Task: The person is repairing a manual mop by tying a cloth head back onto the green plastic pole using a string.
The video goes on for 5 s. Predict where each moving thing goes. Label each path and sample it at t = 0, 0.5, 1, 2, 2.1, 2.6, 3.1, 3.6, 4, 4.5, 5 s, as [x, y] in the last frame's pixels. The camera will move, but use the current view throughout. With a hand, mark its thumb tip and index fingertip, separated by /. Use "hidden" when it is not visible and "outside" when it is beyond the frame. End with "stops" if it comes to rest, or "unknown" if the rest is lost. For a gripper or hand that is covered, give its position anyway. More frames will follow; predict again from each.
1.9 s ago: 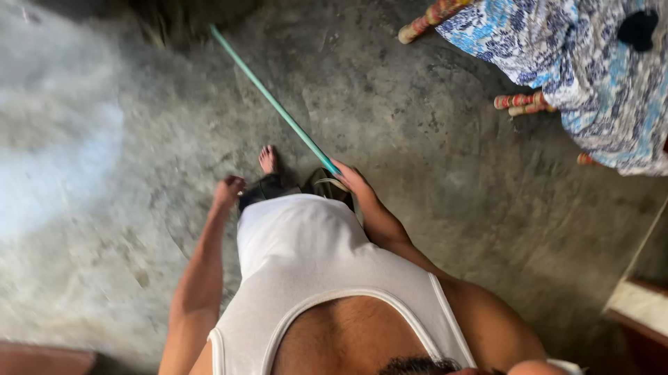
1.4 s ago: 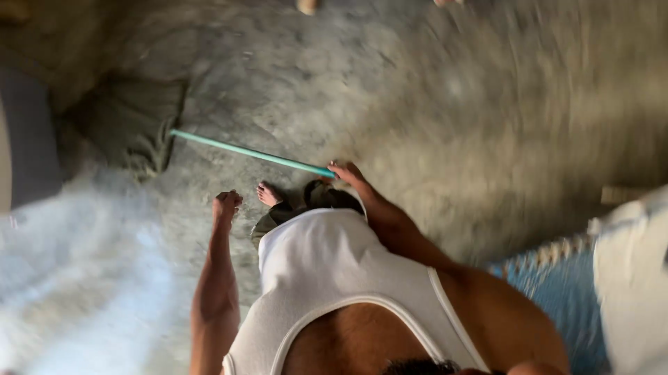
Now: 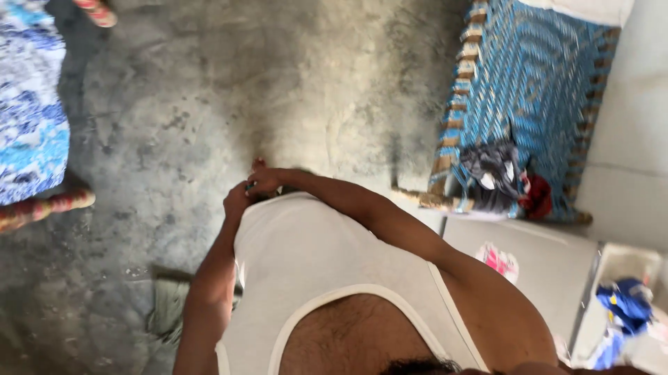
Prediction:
green-handled mop with cloth head: [172, 302] [253, 140] [304, 33] outside outside outside outside outside outside outside outside
left hand: [256, 190]/[251, 185] [258, 148]/[251, 150] [307, 40]/[297, 48] outside outside outside outside outside outside/[422, 6] outside/[416, 6] outside/[410, 11]
right hand: [247, 196]/[251, 188] [253, 146]/[256, 147] [308, 33]/[310, 31] outside outside outside outside outside [415, 1]/outside [414, 5]/outside [416, 8]/[411, 3]

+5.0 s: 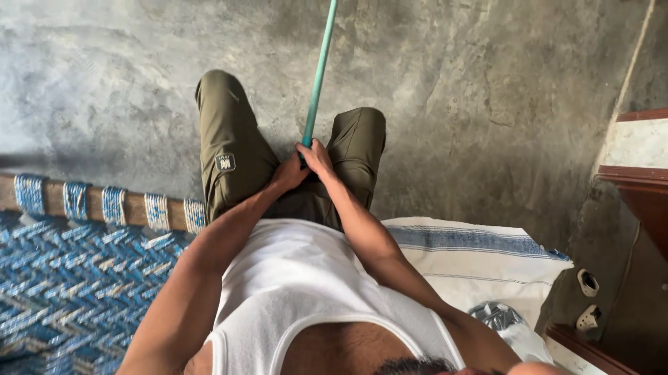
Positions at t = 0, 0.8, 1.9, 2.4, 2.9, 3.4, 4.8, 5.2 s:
green-handled mop with cloth head: [326, 44] [324, 30] [329, 25] [327, 26] [327, 25] [320, 27] [326, 24] [328, 21]
left hand: [314, 169]/[298, 148] [296, 151]/[299, 157] [298, 143]/[305, 153] stops
right hand: [295, 143]/[306, 146] [288, 139]/[296, 147] [291, 134]/[294, 144] [290, 131]/[293, 139] [290, 130]/[293, 140] [289, 131]/[289, 139] [292, 129]/[294, 137] [289, 130]/[296, 137]

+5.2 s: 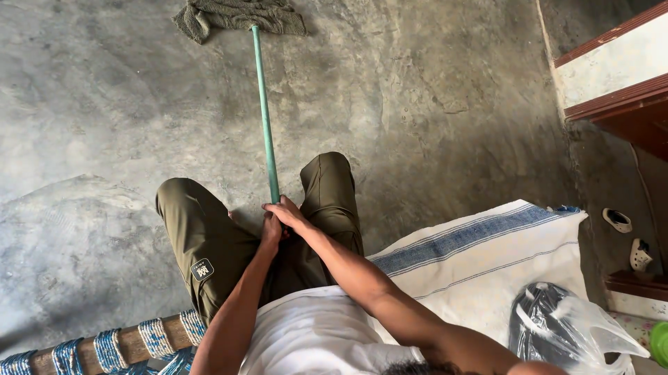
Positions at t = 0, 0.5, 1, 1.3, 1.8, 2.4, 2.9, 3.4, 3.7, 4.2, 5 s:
green-handled mop with cloth head: [263, 99] [265, 100] [261, 100] [262, 99] [271, 142] [268, 92] [303, 174] [269, 126] [268, 110] [258, 127] [307, 124]
left hand: [276, 209]/[284, 214] [278, 207]/[287, 212] [272, 210]/[279, 212] [274, 206]/[284, 209] [308, 284]/[317, 282] [296, 213]/[295, 218] [291, 209]/[294, 216] [288, 203]/[297, 217] [292, 206]/[299, 217] [289, 208]/[299, 218] [292, 213]/[301, 220]
right hand: [264, 205]/[274, 207] [267, 202]/[278, 206] [259, 205]/[268, 210] [261, 197]/[274, 201] [298, 280]/[301, 261] [278, 136]/[282, 140] [469, 294]/[453, 291] [368, 229]/[357, 217] [297, 164]/[299, 150] [338, 210]/[349, 209] [460, 175]/[449, 173]

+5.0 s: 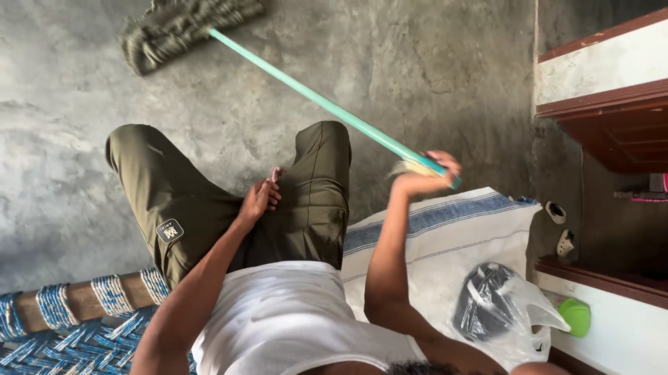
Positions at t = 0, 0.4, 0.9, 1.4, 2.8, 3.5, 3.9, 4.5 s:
green-handled mop with cloth head: [297, 86] [210, 6] [179, 14] [195, 53] [206, 113] [218, 130] stops
left hand: [268, 181]/[276, 189] [266, 179]/[274, 186] [261, 185]/[263, 185] [251, 159]/[243, 161] [267, 209]/[259, 207] [249, 179]/[245, 179] [253, 179]/[252, 177] [254, 182]/[252, 179]
right hand: [451, 167]/[440, 164] [303, 100]/[299, 87] [243, 151]/[247, 137] [247, 155]/[256, 159] [257, 226]/[260, 221] [244, 219]/[252, 195] [248, 205]/[248, 200] [248, 209]/[252, 199]

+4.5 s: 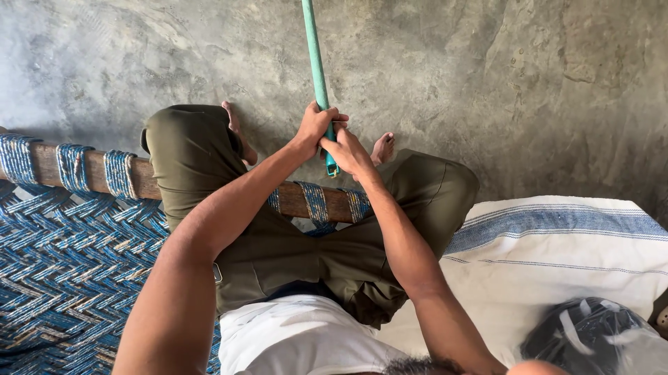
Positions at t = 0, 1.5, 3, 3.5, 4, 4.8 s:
green-handled mop with cloth head: [312, 36] [331, 35] [350, 106] [344, 48] [339, 44] [379, 38]
left hand: [335, 112]/[333, 109] [331, 76]/[347, 93] [380, 172]/[357, 187] [353, 174]/[343, 170] [354, 165]/[344, 153] [356, 184]/[349, 169]
right hand: [321, 140]/[327, 132] [340, 135]/[341, 135] [417, 336]/[425, 295] [401, 187]/[411, 159] [363, 106]/[360, 67] [482, 134]/[472, 99]

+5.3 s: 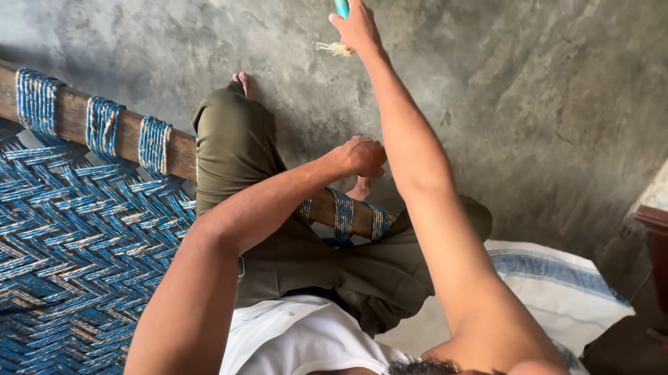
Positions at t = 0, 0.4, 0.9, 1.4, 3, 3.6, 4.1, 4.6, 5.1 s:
green-handled mop with cloth head: [341, 5] [401, 24] [437, 50] [353, 23] hidden [403, 112] [353, 48] [308, 25] [372, 86]
left hand: [380, 175]/[376, 163] [384, 176]/[376, 163] [396, 195]/[395, 176] [393, 182]/[390, 172] [394, 162]/[399, 153] [397, 174]/[388, 162] [408, 172]/[399, 163] [399, 157]/[403, 142] [405, 164]/[404, 156]
right hand: [333, 16]/[344, 3] [454, 142]/[462, 124] [529, 167]/[541, 166] [352, 46]/[364, 40] [321, 29]/[321, 12] [575, 231]/[582, 225] [462, 123]/[474, 112] [341, 60]/[356, 51] [535, 211]/[545, 211]

